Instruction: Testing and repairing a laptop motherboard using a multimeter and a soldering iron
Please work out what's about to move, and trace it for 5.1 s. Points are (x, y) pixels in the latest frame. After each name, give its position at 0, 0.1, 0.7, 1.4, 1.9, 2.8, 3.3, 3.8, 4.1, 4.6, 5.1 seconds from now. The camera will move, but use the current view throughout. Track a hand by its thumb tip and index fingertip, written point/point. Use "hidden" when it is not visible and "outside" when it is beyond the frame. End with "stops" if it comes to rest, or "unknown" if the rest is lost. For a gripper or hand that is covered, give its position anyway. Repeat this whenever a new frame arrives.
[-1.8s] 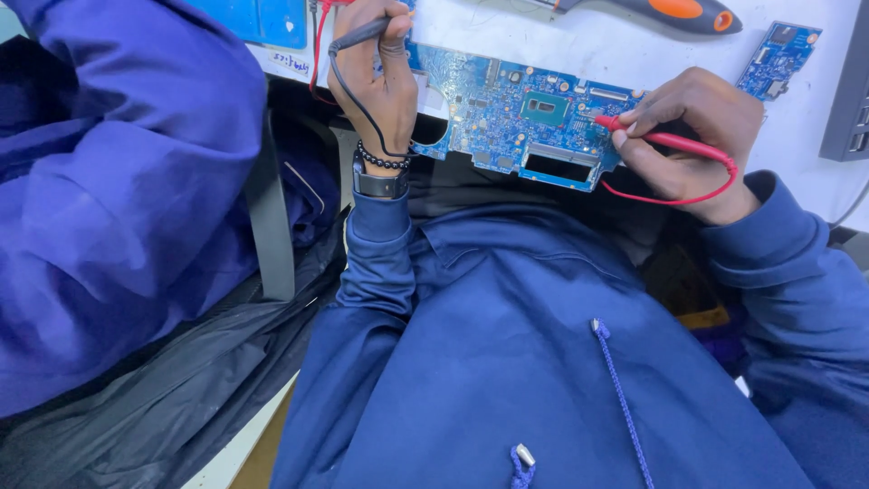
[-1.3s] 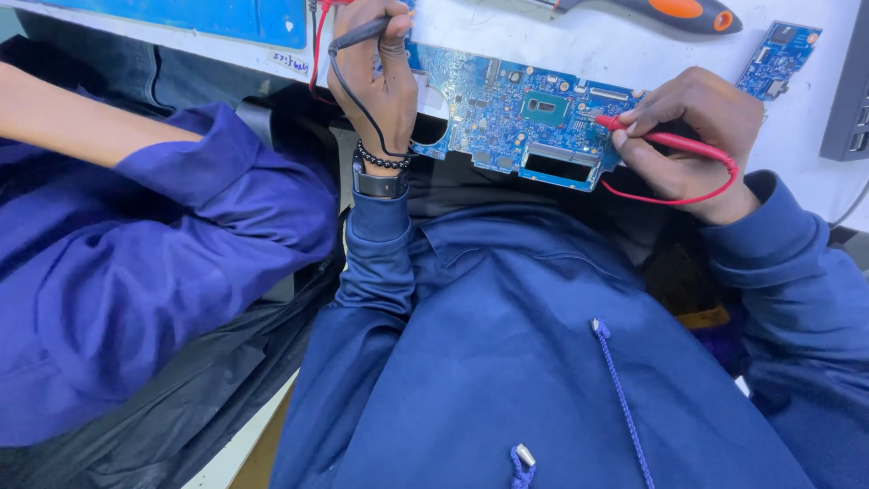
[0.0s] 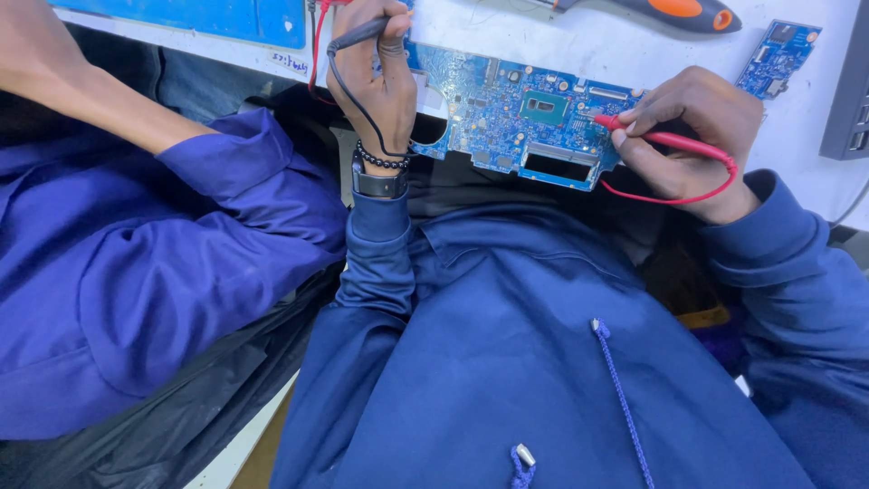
red multimeter probe: (657, 137) (657, 137) (644, 173) (617, 179) (617, 178) (616, 179) (616, 179) (616, 178) (619, 179) (660, 124) (667, 124)
black multimeter probe: (365, 31) (365, 31) (364, 32) (365, 33) (365, 34) (367, 34) (366, 34) (367, 33) (362, 32) (362, 12) (357, 14)
left hand: (397, 23)/(406, 18) (396, 23)/(406, 16) (396, 23)/(406, 19) (397, 27)/(405, 17) (396, 27)/(406, 22) (397, 30)/(407, 23) (396, 29)/(405, 23) (396, 27)/(406, 19) (391, 21)/(403, 15) (388, 13)/(397, 1) (388, 21)/(393, 4)
right hand: (612, 119)/(636, 130) (612, 119)/(636, 130) (603, 156)/(623, 161) (585, 173)/(603, 173) (585, 171)/(604, 172) (585, 170)/(604, 173) (584, 171)/(603, 172) (585, 170)/(602, 171) (592, 167)/(605, 168) (624, 120)/(635, 122) (620, 124)/(632, 118)

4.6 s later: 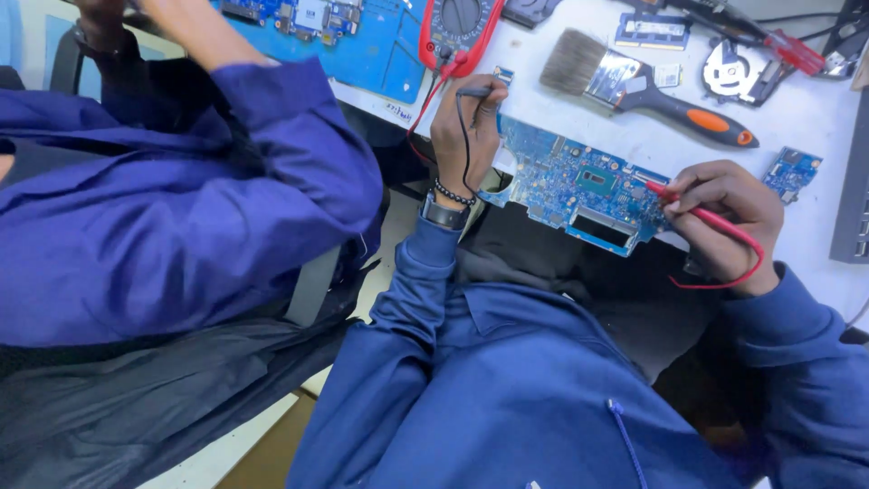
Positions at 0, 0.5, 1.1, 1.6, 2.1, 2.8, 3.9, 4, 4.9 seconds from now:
red multimeter probe: (697, 212) (702, 213) (697, 225) (698, 216) (705, 228) (713, 232) (702, 229) stops
left hand: (499, 93)/(503, 89) (497, 99)/(500, 91) (502, 88)/(500, 78) (492, 82)/(498, 81) (504, 74)/(504, 78) (500, 77)/(503, 79) stops
right hand: (666, 206)/(675, 207) (662, 209)/(672, 205) (667, 225)/(672, 220) (671, 215)/(672, 210) (661, 220)/(692, 221) (663, 215)/(690, 215) stops

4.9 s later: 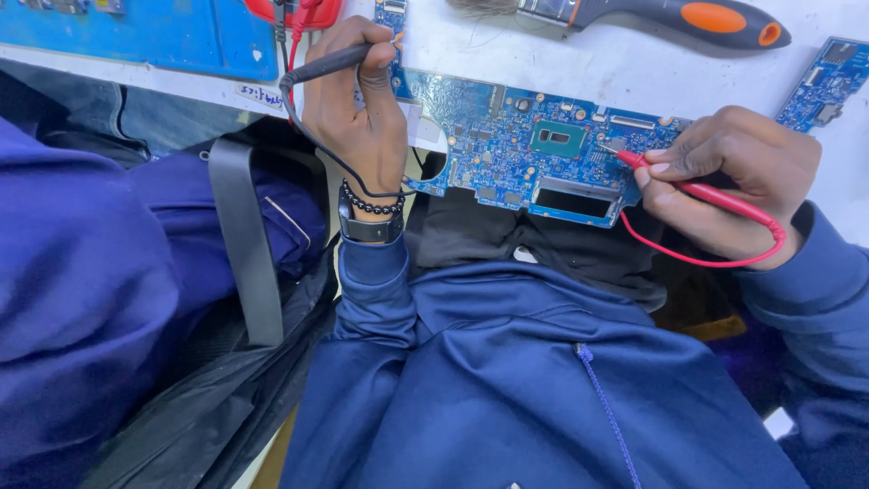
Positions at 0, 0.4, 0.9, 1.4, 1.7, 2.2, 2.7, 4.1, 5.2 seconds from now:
red multimeter probe: (691, 189) (690, 189) (690, 191) (688, 190) (688, 190) (690, 191) (689, 190) (698, 159) (669, 145)
black multimeter probe: (335, 60) (335, 61) (335, 63) (334, 63) (335, 63) (335, 63) (337, 62) (359, 26) (351, 15)
left hand: (381, 52)/(391, 42) (380, 49)/(387, 36) (379, 52)/(387, 37) (380, 53)/(385, 37) (381, 54)/(385, 38) (379, 53)/(389, 42) (382, 54)/(388, 39) (384, 24)/(384, 24) (376, 16)/(382, 18)
right hand: (634, 167)/(675, 179) (632, 168)/(677, 180) (632, 172)/(676, 182) (633, 171)/(676, 182) (633, 171)/(675, 181) (633, 174)/(677, 182) (631, 173)/(676, 181) (655, 145)/(669, 138) (629, 152)/(637, 129)

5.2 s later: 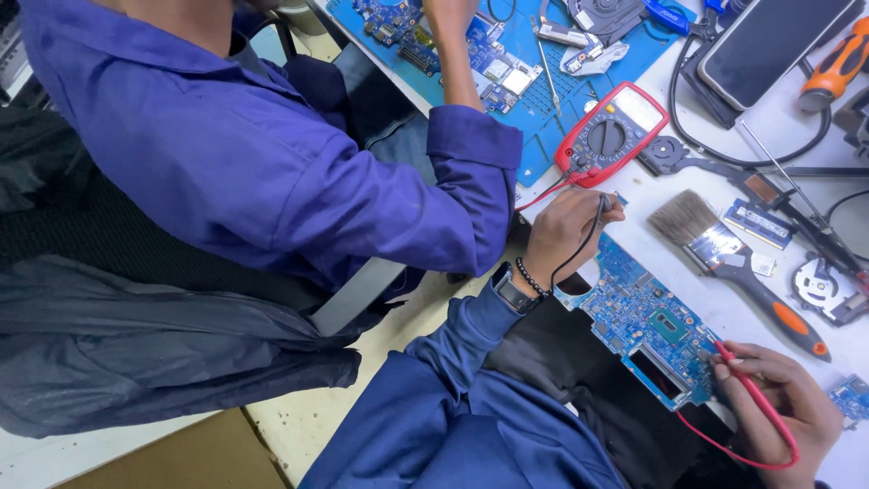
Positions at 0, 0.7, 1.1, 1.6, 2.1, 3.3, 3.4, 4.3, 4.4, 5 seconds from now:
red multimeter probe: (748, 386) (746, 377) (770, 379) (779, 390) (766, 399) (751, 410) stops
black multimeter probe: (603, 202) (605, 193) (608, 196) (586, 198) (600, 206) stops
left hand: (616, 211)/(618, 214) (622, 205)/(620, 206) (623, 206)/(620, 207) (613, 210)/(610, 213) (633, 218)/(619, 218) stops
right hand: (717, 375)/(729, 363) (720, 370)/(728, 346) (734, 363)/(737, 347) (741, 369)/(746, 361) (727, 373)/(743, 374) (714, 379)/(730, 391) stops

